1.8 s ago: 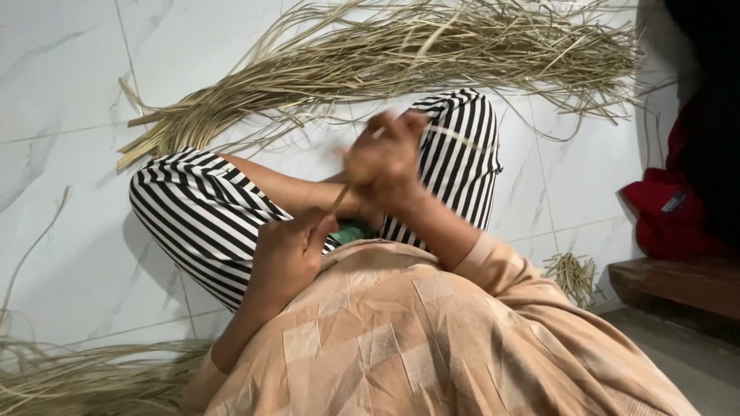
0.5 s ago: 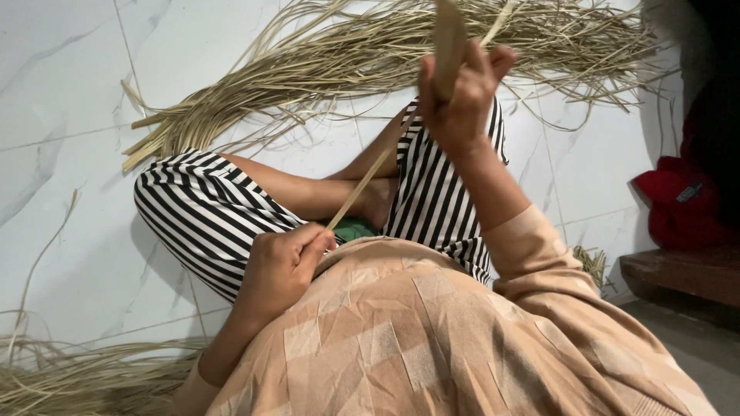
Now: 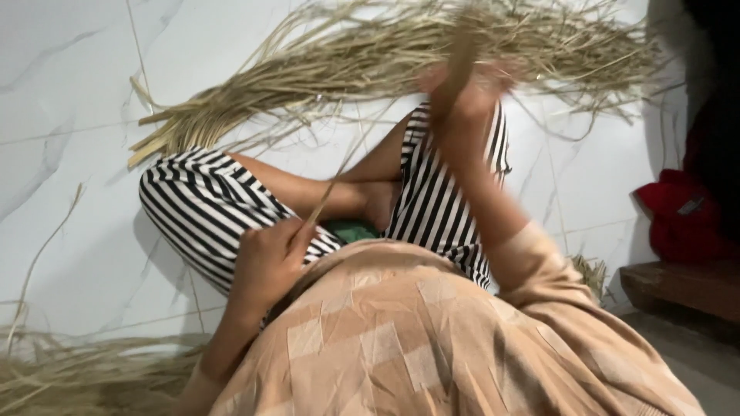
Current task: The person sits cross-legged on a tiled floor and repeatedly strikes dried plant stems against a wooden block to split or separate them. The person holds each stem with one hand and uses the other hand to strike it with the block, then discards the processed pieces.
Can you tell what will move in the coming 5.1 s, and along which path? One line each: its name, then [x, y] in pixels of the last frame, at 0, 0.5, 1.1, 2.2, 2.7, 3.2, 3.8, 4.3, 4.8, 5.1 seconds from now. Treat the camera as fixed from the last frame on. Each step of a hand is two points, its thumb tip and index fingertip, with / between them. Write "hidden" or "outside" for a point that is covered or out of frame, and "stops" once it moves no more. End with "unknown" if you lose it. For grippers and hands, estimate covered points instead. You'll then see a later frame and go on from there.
flat wooden block: [460, 58] [403, 132] [548, 21] [408, 90] [386, 117] [435, 85] [449, 76] [386, 159] [396, 114] [399, 98]
dried plant strip: [335, 179] [359, 193] [384, 170] [363, 179] [348, 181] [359, 180] [371, 184] [347, 185] [358, 180] [372, 177]
left hand: [313, 228]/[305, 244] [343, 218]/[347, 224] [288, 259]/[293, 273] [353, 201]/[355, 210] [353, 190]/[347, 203] [333, 171]/[334, 185] [361, 198]/[350, 225] [356, 194]/[339, 225] [354, 194]/[346, 180] [354, 197]/[356, 211]
right hand: [445, 80]/[441, 92] [380, 125]/[390, 152] [537, 7]/[531, 46] [365, 129]/[371, 160] [349, 158]/[347, 173] [380, 127]/[382, 147] [403, 125]/[400, 155] [349, 169]/[366, 183] [383, 139]/[401, 172] [384, 134]/[395, 161]

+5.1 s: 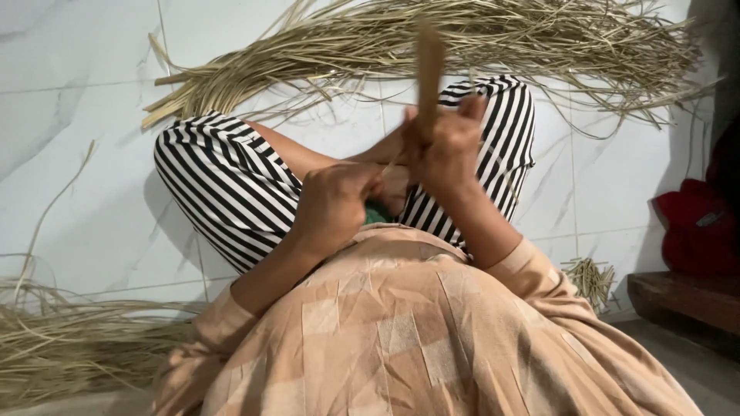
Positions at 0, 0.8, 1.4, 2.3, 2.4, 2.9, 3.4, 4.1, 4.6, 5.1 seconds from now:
flat wooden block: [429, 81] [461, 111] [492, 45] [269, 189] [302, 141] [390, 119] [353, 174] [537, 14] [334, 171] [492, 34]
dried plant strip: [393, 163] [366, 180] [373, 149] [429, 92] [441, 73] [356, 150] [422, 87] [409, 138] [436, 83] [380, 168]
left hand: [372, 182]/[373, 196] [337, 207]/[337, 221] [319, 154]/[319, 147] [335, 184]/[327, 195] [336, 177]/[331, 191] [343, 177]/[336, 185] [342, 193]/[329, 208] [328, 220]/[326, 233] [339, 210]/[339, 211] [305, 240]/[311, 248]
right hand: [410, 118]/[417, 148] [420, 115]/[434, 145] [425, 88]/[408, 89] [328, 163]/[344, 171] [327, 158]/[351, 153] [351, 140]/[382, 131] [333, 168]/[345, 181] outside/[520, 37] [344, 155]/[359, 165] [471, 40]/[467, 69]

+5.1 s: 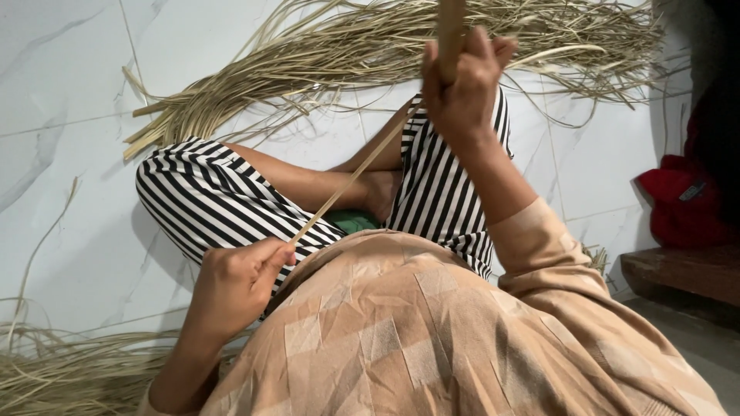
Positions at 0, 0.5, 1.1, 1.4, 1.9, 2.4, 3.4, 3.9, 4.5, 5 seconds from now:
flat wooden block: [450, 37] [380, 125] [415, 89] [543, 20] [285, 260] [309, 189] [284, 243] [306, 159] [430, 42] [344, 150]
dried plant strip: [356, 176] [329, 183] [341, 193] [372, 173] [345, 196] [314, 223] hidden hidden [355, 173] [308, 196]
left hand: [289, 254]/[296, 261] [305, 229]/[302, 237] [278, 257]/[284, 268] [256, 277]/[261, 284] [308, 250]/[297, 244] [312, 229]/[302, 250] [313, 250]/[304, 232] [311, 222]/[299, 240] [297, 252]/[302, 263] [285, 238]/[284, 246]
right hand: [429, 44]/[432, 72] [371, 121]/[371, 136] [399, 76]/[407, 117] [536, 2]/[531, 52] [306, 205]/[326, 211] [307, 195]/[322, 210] [292, 200]/[316, 208] [295, 198]/[323, 209] [411, 51]/[421, 72] [332, 168]/[352, 172]

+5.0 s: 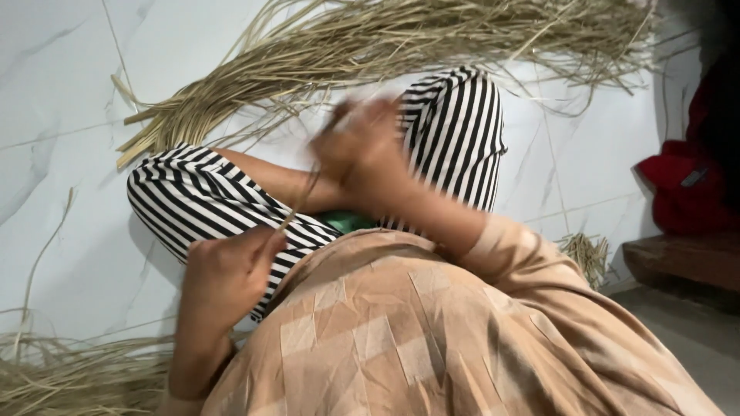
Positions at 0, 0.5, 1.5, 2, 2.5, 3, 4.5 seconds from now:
flat wooden block: [338, 148] [406, 44] [344, 150] [401, 82] [415, 87] [270, 205] [343, 94]
dried plant strip: [303, 196] [321, 188] [298, 199] [302, 174] [309, 191] [282, 221] [344, 157]
left hand: [281, 239]/[280, 248] [246, 265]/[257, 271] [264, 248]/[267, 256] [254, 246]/[264, 251] [226, 255]/[236, 268] [277, 232]/[274, 240] [322, 181]/[337, 190]
right hand: [327, 167]/[348, 170] [395, 65]/[413, 95] [347, 137]/[336, 170] [391, 71]/[389, 90] [395, 93]/[398, 89] [288, 183]/[292, 186] [351, 99]/[362, 123]

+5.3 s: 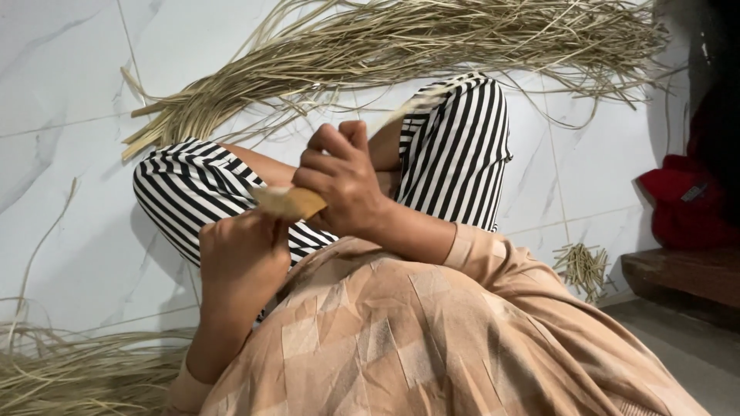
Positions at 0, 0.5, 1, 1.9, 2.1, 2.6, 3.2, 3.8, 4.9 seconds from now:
flat wooden block: [290, 202] [422, 34] [288, 235] [370, 49] [303, 226] outside [358, 149] outside [457, 0]
dried plant strip: [393, 118] [339, 164] [334, 118] [277, 157] [245, 198] [244, 203] [281, 185] [219, 200] [304, 160]
left hand: [283, 219]/[275, 239] [285, 233]/[293, 247] [288, 227]/[285, 236] [251, 216]/[261, 236] [270, 209]/[258, 239] [218, 222]/[239, 235] [275, 205]/[263, 235] [188, 227]/[214, 240] [241, 232]/[240, 257]
right hand: [285, 202]/[303, 193] [388, 52]/[396, 86] [283, 188]/[301, 192] [392, 41]/[341, 70] [243, 180]/[270, 198] outside/[394, 37] [281, 152]/[303, 171] outside/[448, 24] [401, 20]/[420, 4]

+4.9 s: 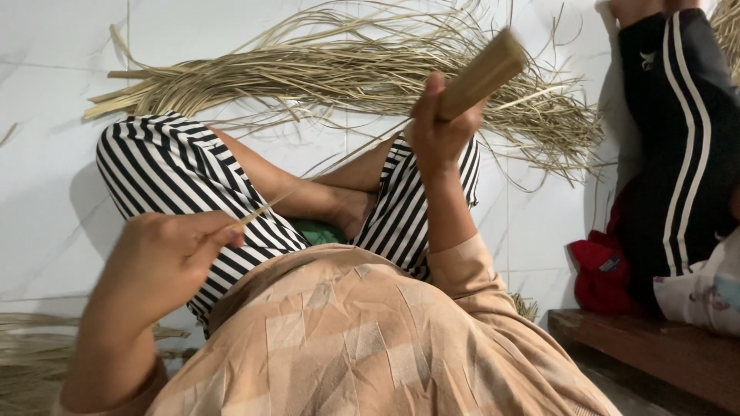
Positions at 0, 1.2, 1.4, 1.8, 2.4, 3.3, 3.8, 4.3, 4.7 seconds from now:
flat wooden block: [480, 77] [466, 92] [505, 62] [348, 167] [520, 79] [483, 91] [384, 131] [419, 133] [543, 77]
dried plant strip: [318, 176] [296, 184] [248, 195] [298, 193] [319, 176] [313, 179] [304, 173] [305, 187] [331, 182]
left hand: [236, 232]/[226, 258] [256, 212]/[226, 243] [229, 212]/[220, 236] [280, 200]/[268, 223] [228, 217]/[226, 240] [241, 216]/[205, 252] [256, 203]/[235, 233] [252, 219]/[237, 247] [203, 243]/[207, 251]
right hand: [432, 79]/[449, 71] [421, 96]/[416, 110] [454, 78]/[431, 95] [308, 151]/[333, 185] [470, 86]/[451, 104] [429, 98]/[419, 115] [348, 147]/[331, 126] [402, 131]/[414, 118] [500, 85]/[472, 112]

